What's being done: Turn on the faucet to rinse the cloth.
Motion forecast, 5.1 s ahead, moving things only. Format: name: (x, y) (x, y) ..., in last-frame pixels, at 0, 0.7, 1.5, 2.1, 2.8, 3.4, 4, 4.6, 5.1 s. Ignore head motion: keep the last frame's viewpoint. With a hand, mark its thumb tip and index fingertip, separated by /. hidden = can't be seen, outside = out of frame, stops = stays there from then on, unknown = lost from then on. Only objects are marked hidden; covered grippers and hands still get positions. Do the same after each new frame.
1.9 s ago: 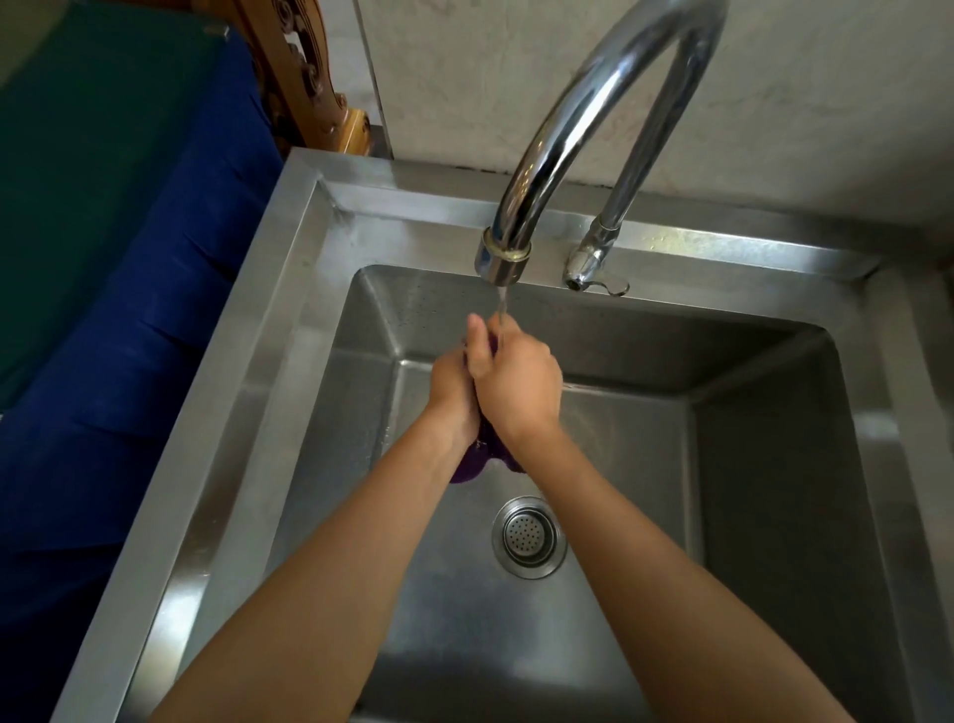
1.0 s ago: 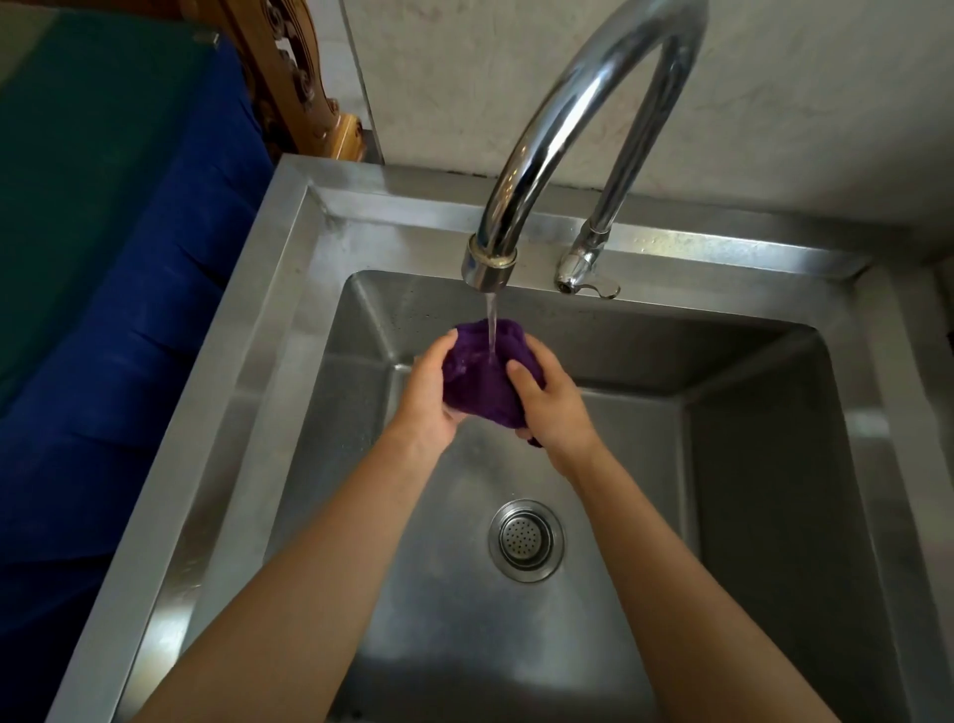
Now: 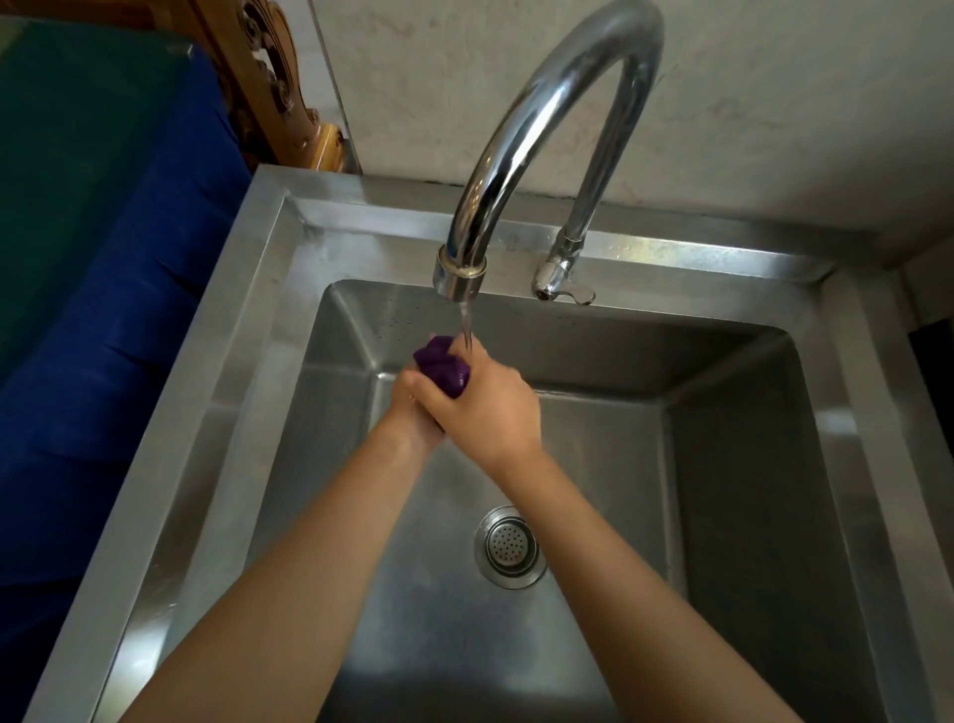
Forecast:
purple cloth: (443, 367) (478, 386) (486, 403) (455, 416) (471, 392) (473, 397) (492, 386) (455, 414) (467, 393)
left hand: (434, 333)/(466, 345) (443, 336)/(462, 356) (456, 388)/(458, 351) (457, 348)/(505, 369) (440, 340)/(453, 352) (458, 345)/(477, 373) (467, 335)/(492, 363) (447, 349)/(480, 375) (452, 354)/(480, 364)
right hand: (410, 369)/(439, 361) (498, 325)/(491, 364) (500, 380)/(484, 369) (442, 343)/(467, 356) (448, 362)/(475, 357) (488, 367)/(483, 348) (487, 320)/(492, 354) (452, 343)/(467, 363) (486, 324)/(471, 331)

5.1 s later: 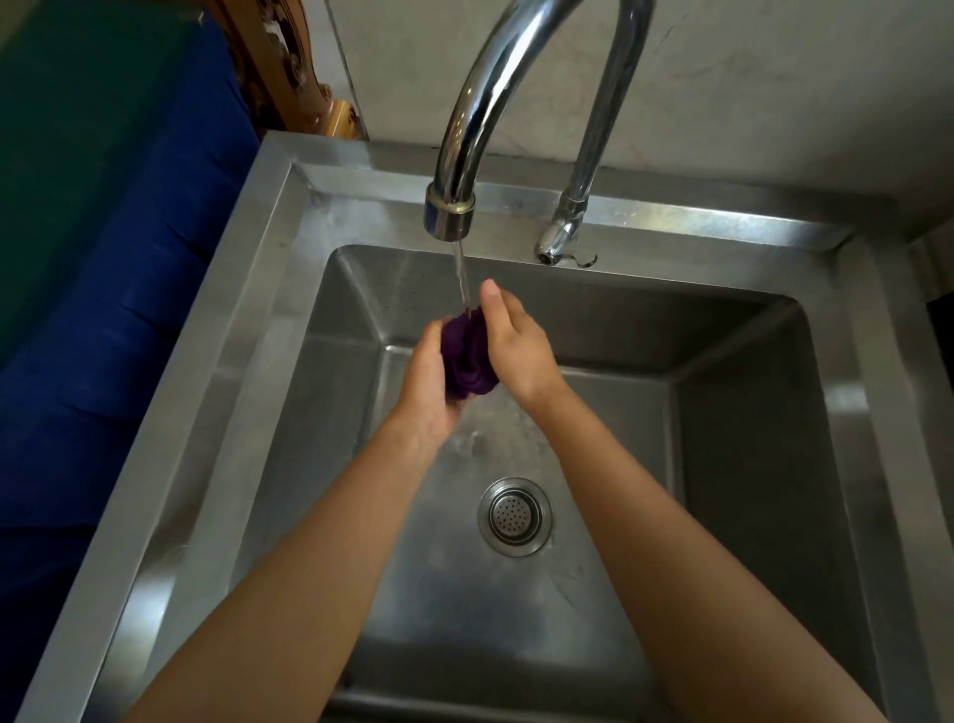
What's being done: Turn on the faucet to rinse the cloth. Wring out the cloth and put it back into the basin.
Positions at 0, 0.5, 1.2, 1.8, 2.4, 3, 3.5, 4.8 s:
purple cloth: (468, 356) (494, 356) (491, 350) (489, 356) (511, 402) (516, 414) (527, 410) (481, 405)
left hand: (454, 318)/(482, 328) (497, 304)/(505, 325) (488, 306)/(496, 319) (470, 310)/(497, 328) (502, 362)/(502, 407) (464, 394)/(480, 388) (479, 414)/(485, 370) (468, 322)/(479, 338)
right hand: (487, 285)/(473, 295) (580, 261)/(572, 275) (557, 228)/(548, 271) (581, 257)/(536, 295) (533, 362)/(527, 359) (567, 402)/(556, 359) (595, 374)/(578, 363) (548, 401)/(542, 409)

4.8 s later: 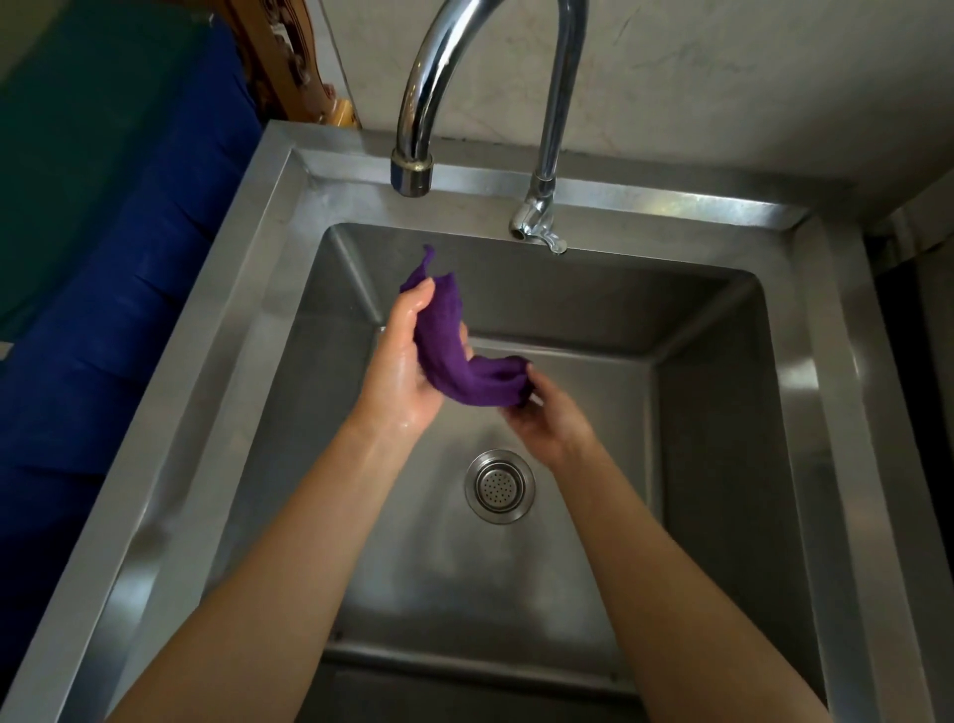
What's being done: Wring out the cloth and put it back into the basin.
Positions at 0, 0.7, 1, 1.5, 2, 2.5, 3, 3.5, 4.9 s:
purple cloth: (456, 362) (459, 389) (452, 354) (452, 369) (463, 355) (463, 379) (471, 384) (465, 386) (493, 388)
left hand: (439, 279)/(448, 294) (462, 329)/(465, 332) (453, 322)/(452, 318) (435, 293)/(446, 307) (421, 296)/(451, 330) (451, 314)/(446, 348) (459, 317)/(460, 350) (435, 323)/(499, 365) (468, 352)/(487, 410)
right hand: (522, 367)/(516, 373) (470, 314)/(458, 300) (443, 380)/(461, 347) (475, 345)/(457, 380) (482, 364)/(490, 339) (507, 346)/(482, 384) (500, 360)/(481, 385) (483, 368)/(481, 351) (508, 341)/(510, 384)

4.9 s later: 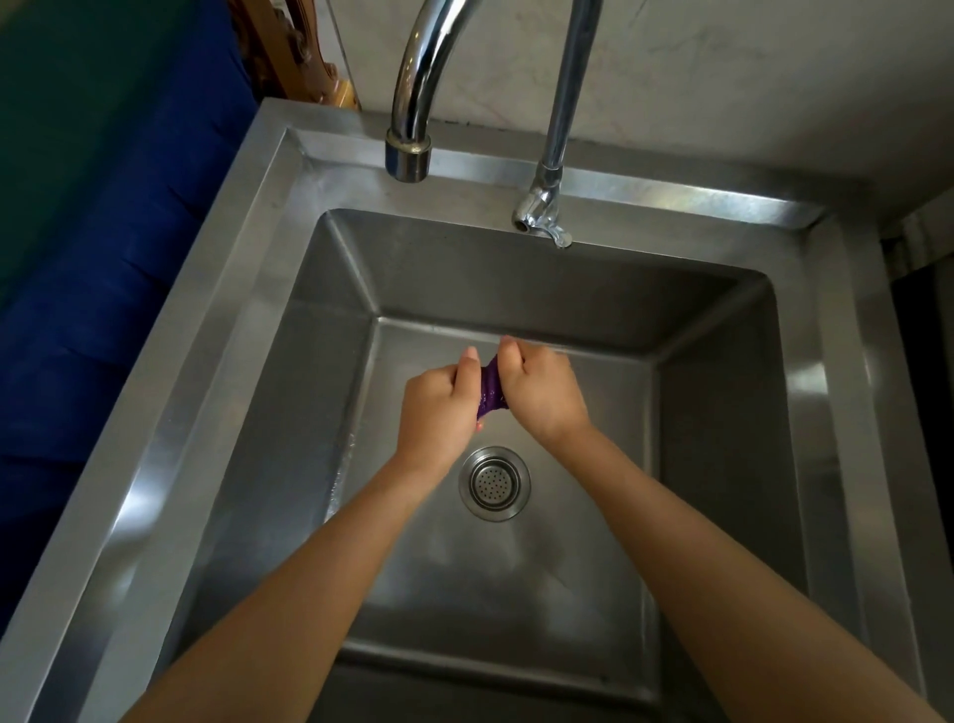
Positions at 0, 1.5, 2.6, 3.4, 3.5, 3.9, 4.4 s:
purple cloth: (490, 386) (512, 398) (576, 373) (663, 425) (707, 412) (904, 486) hidden
left hand: (465, 347)/(483, 408) (516, 351)/(487, 374) (545, 312)/(555, 370) (618, 322)/(636, 322) (659, 307)/(696, 321) outside unknown
right hand: (507, 337)/(508, 382) (507, 369)/(505, 398) (605, 327)/(594, 375) (739, 454)/(724, 381) (769, 444)/(736, 383) outside unknown

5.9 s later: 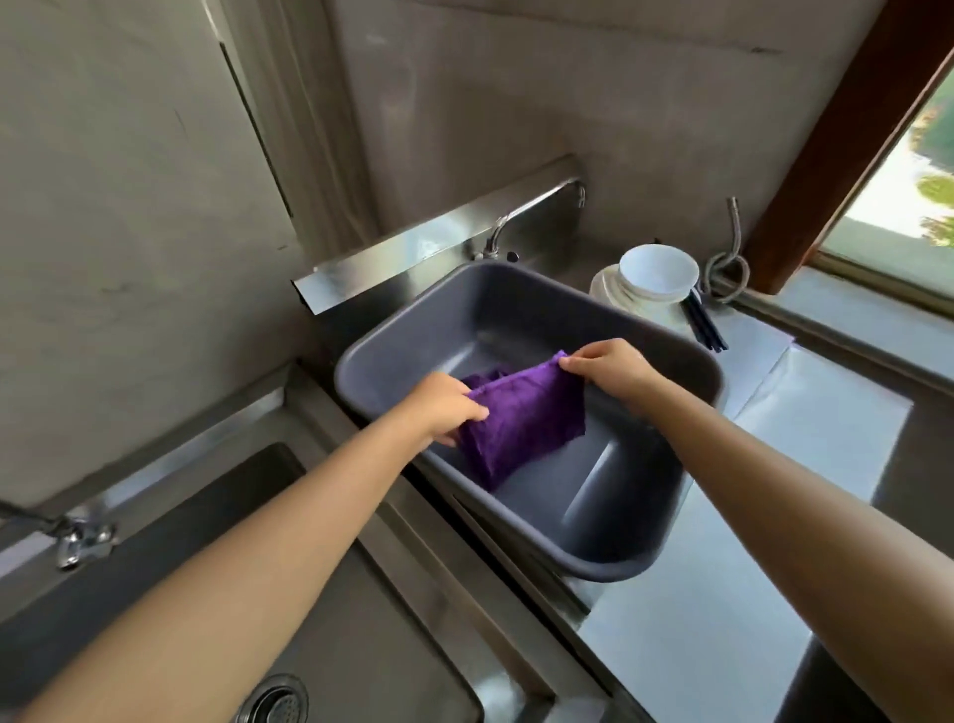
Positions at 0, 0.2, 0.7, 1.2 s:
purple cloth: (523, 419) (516, 421) (496, 424) (482, 421)
left hand: (486, 412)/(488, 413) (468, 401)/(467, 397) (461, 410)/(448, 391) (454, 417)/(443, 407)
right hand: (560, 361)/(562, 373) (542, 362)/(549, 377) (509, 385)/(526, 375) (488, 364)/(490, 358)

